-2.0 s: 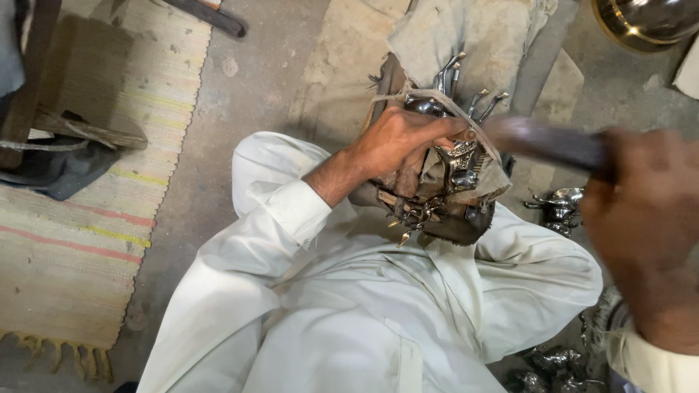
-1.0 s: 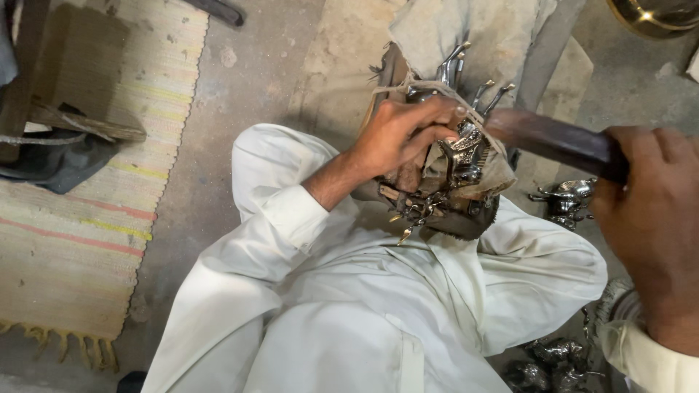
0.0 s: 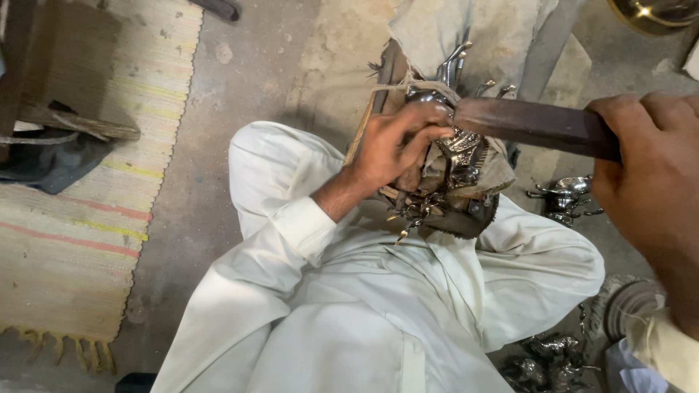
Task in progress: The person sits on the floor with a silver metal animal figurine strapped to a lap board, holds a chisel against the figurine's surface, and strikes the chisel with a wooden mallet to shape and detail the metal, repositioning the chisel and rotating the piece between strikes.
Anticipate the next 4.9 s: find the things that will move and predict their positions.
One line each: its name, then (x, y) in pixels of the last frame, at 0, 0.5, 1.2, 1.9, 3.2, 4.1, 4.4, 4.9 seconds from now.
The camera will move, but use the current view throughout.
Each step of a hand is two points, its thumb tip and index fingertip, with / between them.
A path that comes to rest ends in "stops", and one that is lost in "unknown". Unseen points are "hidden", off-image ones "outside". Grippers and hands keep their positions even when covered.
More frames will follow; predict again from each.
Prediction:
dark wooden mallet bar: (573, 129) (558, 113) (559, 103) (578, 110) (575, 139) (604, 150) (573, 154) (571, 139)
small brown chisel: (449, 118) (430, 123) (430, 118) (415, 101) (461, 120) (471, 125) (472, 126) (445, 107)
left hand: (436, 130)/(444, 107) (439, 134)/(434, 115) (437, 135)/(436, 111) (420, 109)/(409, 84) (434, 132)/(465, 105) (435, 130)/(471, 108) (436, 127)/(473, 107) (441, 124)/(447, 95)
right hand: (611, 153)/(606, 118) (586, 122)/(583, 88) (610, 121)/(594, 98) (606, 127)/(601, 98) (602, 159)/(607, 136) (581, 165)/(621, 138) (575, 175)/(598, 144) (564, 158)/(582, 135)

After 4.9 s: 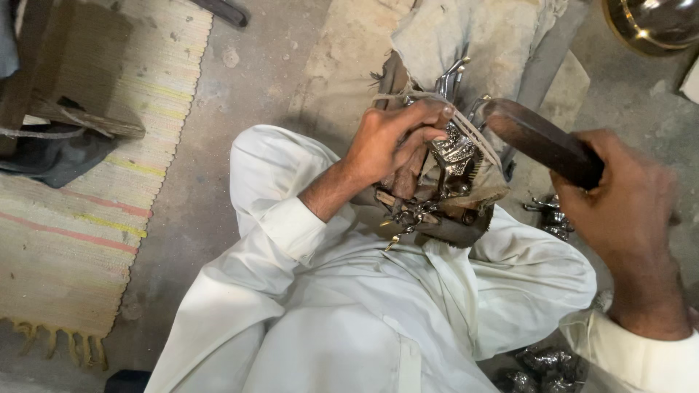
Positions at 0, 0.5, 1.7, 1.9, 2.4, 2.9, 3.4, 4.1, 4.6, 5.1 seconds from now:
dark wooden mallet bar: (566, 154) (561, 129) (628, 125) (566, 128) (568, 135) (544, 142) (528, 208) (511, 230) (537, 209) (549, 203)
small brown chisel: (443, 118) (443, 120) (448, 130) (447, 130) (432, 111) (408, 95) (425, 94) (465, 121) (478, 144) (476, 149)
silver metal animal figurine: (452, 147) (452, 148) (456, 150) (456, 150) (452, 146) (444, 139) (446, 145) (451, 156) (447, 161) (447, 161)
left hand: (440, 135)/(446, 106) (433, 133)/(444, 107) (425, 148)/(445, 116) (430, 145)/(448, 115) (438, 128)/(431, 101) (420, 116)/(411, 83) (429, 120)/(427, 83) (455, 141)/(480, 106) (456, 151)/(488, 134) (456, 155)/(488, 135)
right hand: (559, 172)/(577, 150) (589, 152)/(594, 125) (606, 147)/(607, 130) (610, 153)/(604, 130) (569, 158)/(581, 131) (536, 165)/(553, 146) (511, 207)/(505, 199) (491, 234)/(487, 220) (511, 219)/(536, 212) (546, 223)/(571, 202)

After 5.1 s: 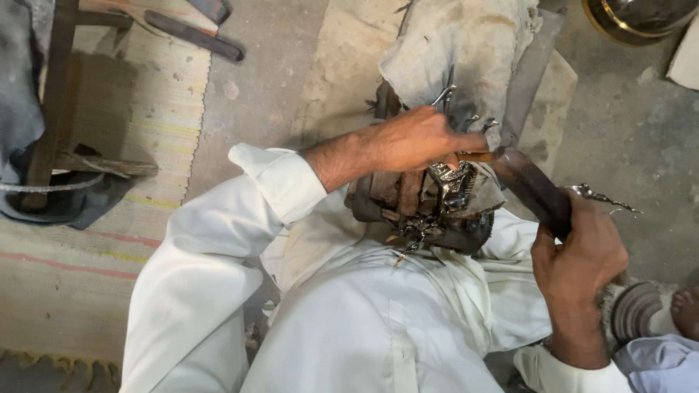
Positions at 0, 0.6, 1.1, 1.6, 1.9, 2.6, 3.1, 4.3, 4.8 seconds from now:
dark wooden mallet bar: (548, 202) (552, 201) (527, 209) (523, 212) (527, 212) (543, 215) (588, 236) (518, 251) (509, 235)
small brown chisel: (473, 157) (475, 159) (464, 161) (459, 165) (459, 165) (464, 169) (464, 170) (468, 183) (468, 183)
left hand: (454, 164)/(483, 143) (447, 160)/(480, 147) (450, 171)/(475, 151) (430, 158)/(465, 154) (424, 158)/(463, 151) (436, 156)/(465, 154) (431, 158)/(469, 156) (443, 174)/(473, 174) (441, 174)/(473, 174)
right hand: (548, 221)/(569, 199) (557, 221)/(579, 203) (510, 226)/(532, 207) (524, 227)/(547, 209) (528, 228)/(545, 209) (529, 221)/(558, 206) (546, 225)/(574, 215) (492, 249)/(521, 235) (498, 247)/(521, 237)

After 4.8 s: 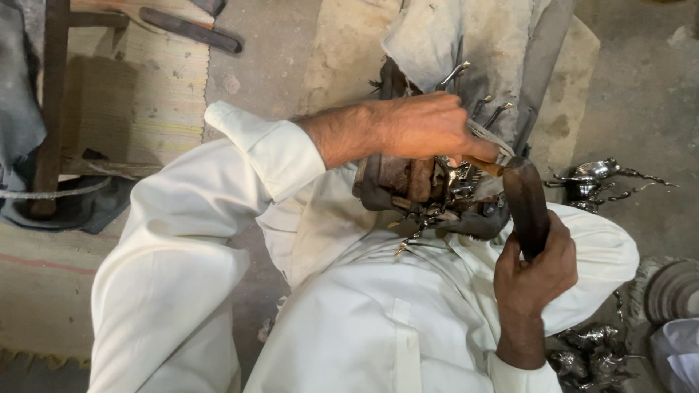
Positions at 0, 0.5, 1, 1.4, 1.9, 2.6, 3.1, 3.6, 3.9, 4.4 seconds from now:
dark wooden mallet bar: (530, 218) (558, 241) (576, 250) (517, 215) (541, 234) (532, 221) (555, 226) (542, 206) (600, 209) (592, 192)
small brown chisel: (484, 165) (487, 167) (485, 167) (489, 164) (485, 170) (485, 169) (486, 167) (481, 148) stops
left hand: (454, 157)/(489, 155) (456, 153)/(493, 156) (448, 152)/(488, 154) (462, 157)/(497, 154) (459, 161)/(493, 155) (452, 157)/(493, 155) (449, 151)/(495, 156) (462, 159)/(483, 135) (437, 151)/(483, 138) (437, 150)/(483, 137)
right hand: (518, 232)/(544, 220) (531, 228)/(578, 223) (530, 233)/(555, 214) (492, 231)/(520, 216) (517, 236)/(542, 224) (525, 233)/(553, 224) (537, 226)/(571, 218) (512, 220)/(534, 210) (556, 206)/(586, 198) (567, 195)/(595, 179)

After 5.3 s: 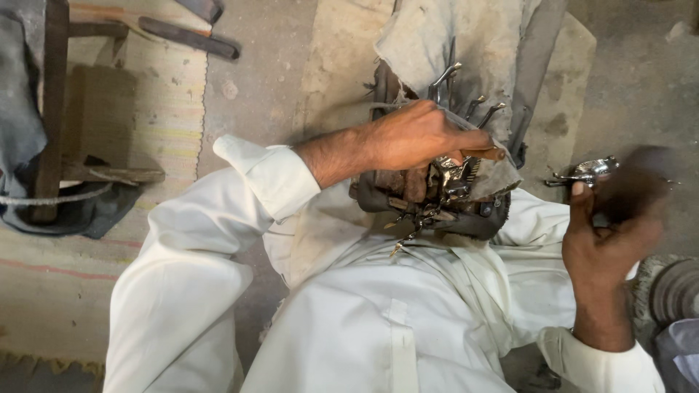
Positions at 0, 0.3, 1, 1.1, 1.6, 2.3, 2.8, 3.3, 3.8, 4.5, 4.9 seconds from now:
dark wooden mallet bar: (625, 194) (569, 194) (536, 214) (529, 216) (530, 192) (547, 143) (592, 107) (594, 111) (585, 113) (575, 133) (577, 132)
small brown chisel: (482, 154) (477, 162) (417, 106) (418, 106) (462, 107) (468, 111) (467, 112) (469, 116) (472, 119) (472, 123) (476, 123)
silver metal animal figurine: (451, 169) (451, 169) (446, 149) (447, 150) (450, 157) (447, 161) stops
left hand: (440, 153)/(482, 140) (436, 155)/(476, 147) (423, 135)/(420, 104) (425, 136)/(422, 105) (461, 132)/(457, 99) (464, 137)/(464, 99) (465, 136)/(459, 106) (465, 139)/(465, 106) (467, 139)/(467, 113) stops
right hand: (584, 199)/(594, 185) (575, 208)/(594, 187) (523, 212)/(516, 200) (511, 215)/(509, 203) (510, 199)/(506, 187) (531, 167)/(543, 145) (591, 127)/(590, 90) (586, 127)/(592, 97) (577, 131)/(601, 111) (566, 138)/(577, 125) (563, 144)/(578, 132)

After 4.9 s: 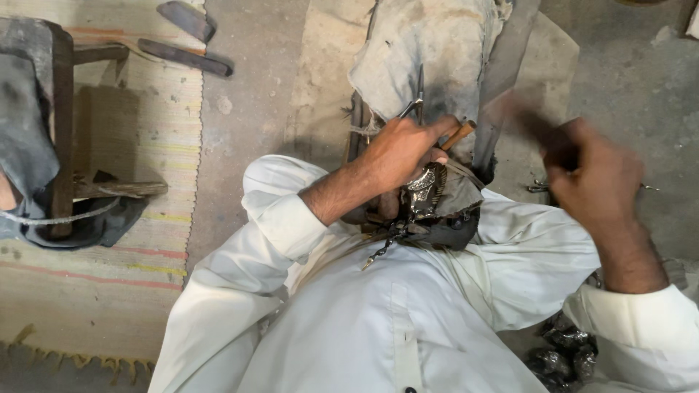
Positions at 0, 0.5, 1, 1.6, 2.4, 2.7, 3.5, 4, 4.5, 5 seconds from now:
dark wooden mallet bar: (555, 143) (543, 153) (566, 142) (563, 133) (541, 161) (520, 157) (529, 178) (620, 215) (545, 211) (566, 216)
small brown chisel: (455, 136) (458, 137) (462, 138) (451, 134) (447, 133) (434, 139) (457, 170) (463, 174) stops
left hand: (447, 157)/(452, 127) (446, 158)/(455, 129) (448, 158)/(460, 130) (443, 154)/(449, 121) (439, 150)/(448, 120) (435, 157)/(427, 133) (443, 184)/(462, 163) (445, 185)/(471, 167) stops
right hand: (542, 154)/(556, 143) (537, 161)/(556, 156) (538, 168)/(558, 161) (523, 154)/(546, 146) (532, 177)/(543, 155) (503, 181)/(519, 165) (504, 201)/(521, 188) (557, 213)/(583, 206) (546, 225)/(566, 209) (545, 220)/(573, 208)

